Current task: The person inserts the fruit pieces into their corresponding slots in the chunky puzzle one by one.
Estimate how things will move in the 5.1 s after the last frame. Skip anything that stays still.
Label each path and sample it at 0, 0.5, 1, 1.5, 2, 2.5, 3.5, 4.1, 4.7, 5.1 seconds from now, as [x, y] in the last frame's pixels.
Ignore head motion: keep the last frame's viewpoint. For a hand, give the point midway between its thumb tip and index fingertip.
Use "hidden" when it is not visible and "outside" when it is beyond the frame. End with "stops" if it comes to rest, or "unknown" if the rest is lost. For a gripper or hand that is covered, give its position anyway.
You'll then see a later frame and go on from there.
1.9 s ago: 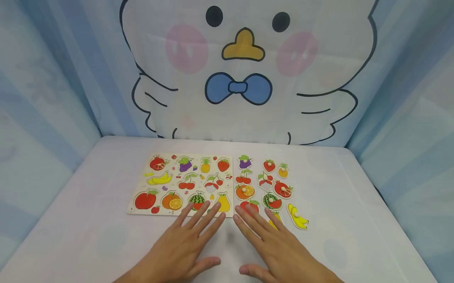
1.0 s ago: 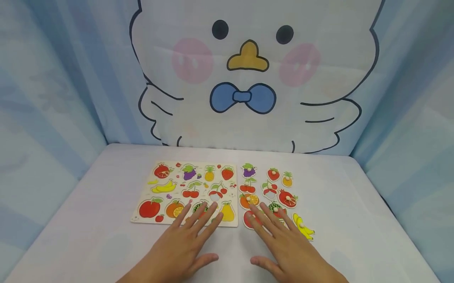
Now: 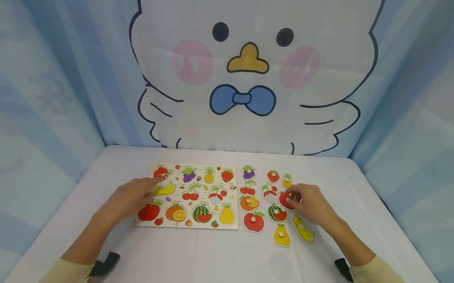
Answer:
red pomegranate puzzle piece: [287, 200] [287, 200] [285, 198] [270, 186] [248, 179] [226, 174] [191, 170] [176, 171] [163, 172] [161, 174]
left hand: [161, 191] [152, 191] stops
right hand: [285, 198] [286, 201] [285, 197] [271, 185] [249, 178] [229, 174] [194, 169] [179, 170] [168, 170] [164, 171]

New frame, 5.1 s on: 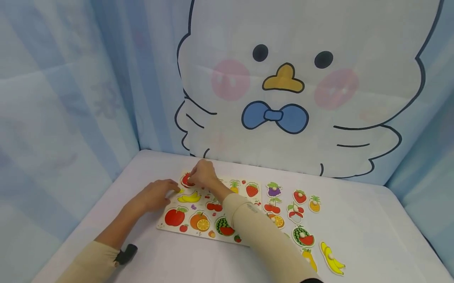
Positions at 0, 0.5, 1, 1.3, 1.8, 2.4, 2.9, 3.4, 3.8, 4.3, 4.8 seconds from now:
right hand: [191, 177] [189, 178] [190, 178] [189, 178] [189, 178] [202, 176] [231, 174] [268, 178] [274, 183] [275, 187] [275, 187]

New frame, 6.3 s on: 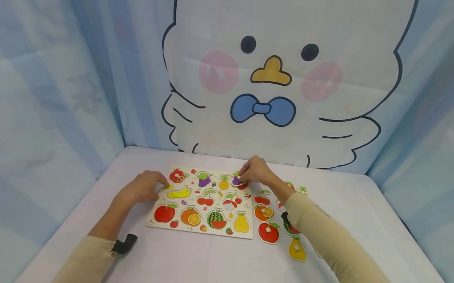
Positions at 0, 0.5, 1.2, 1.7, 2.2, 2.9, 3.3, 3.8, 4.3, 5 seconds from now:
purple grape puzzle piece: [238, 179] [225, 182] [211, 181] [205, 181] stops
right hand: [239, 177] [227, 178] [213, 179] [209, 178] [205, 178] [205, 177] [206, 178] [207, 178] [209, 177] [227, 176]

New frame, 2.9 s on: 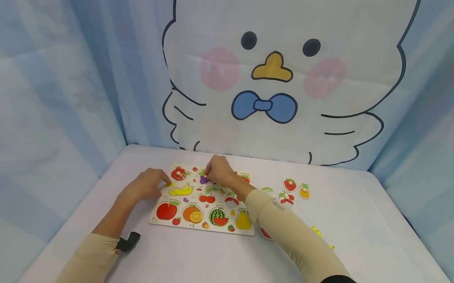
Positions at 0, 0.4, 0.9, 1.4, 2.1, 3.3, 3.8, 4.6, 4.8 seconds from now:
right hand: [206, 175] [207, 176] [209, 176] [210, 175] [229, 173] [286, 176] [301, 180] [305, 188] [305, 187]

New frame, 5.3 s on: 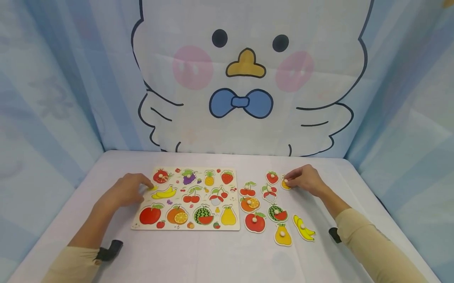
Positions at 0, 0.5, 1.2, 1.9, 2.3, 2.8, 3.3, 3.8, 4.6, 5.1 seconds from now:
yellow pineapple puzzle piece: [287, 183] [285, 182] [274, 177] [255, 177] [244, 178] [231, 178] [225, 179] [219, 179] [211, 179] [210, 180]
right hand: [286, 179] [287, 179] [275, 174] [256, 174] [244, 175] [232, 176] [224, 176] [218, 176] [212, 176] [209, 176]

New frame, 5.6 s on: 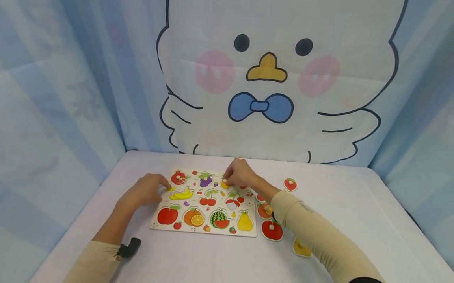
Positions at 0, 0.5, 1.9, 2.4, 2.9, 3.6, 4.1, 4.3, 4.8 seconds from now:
right hand: [225, 180] [224, 181] [239, 174] [264, 172] [285, 176] [290, 182] stops

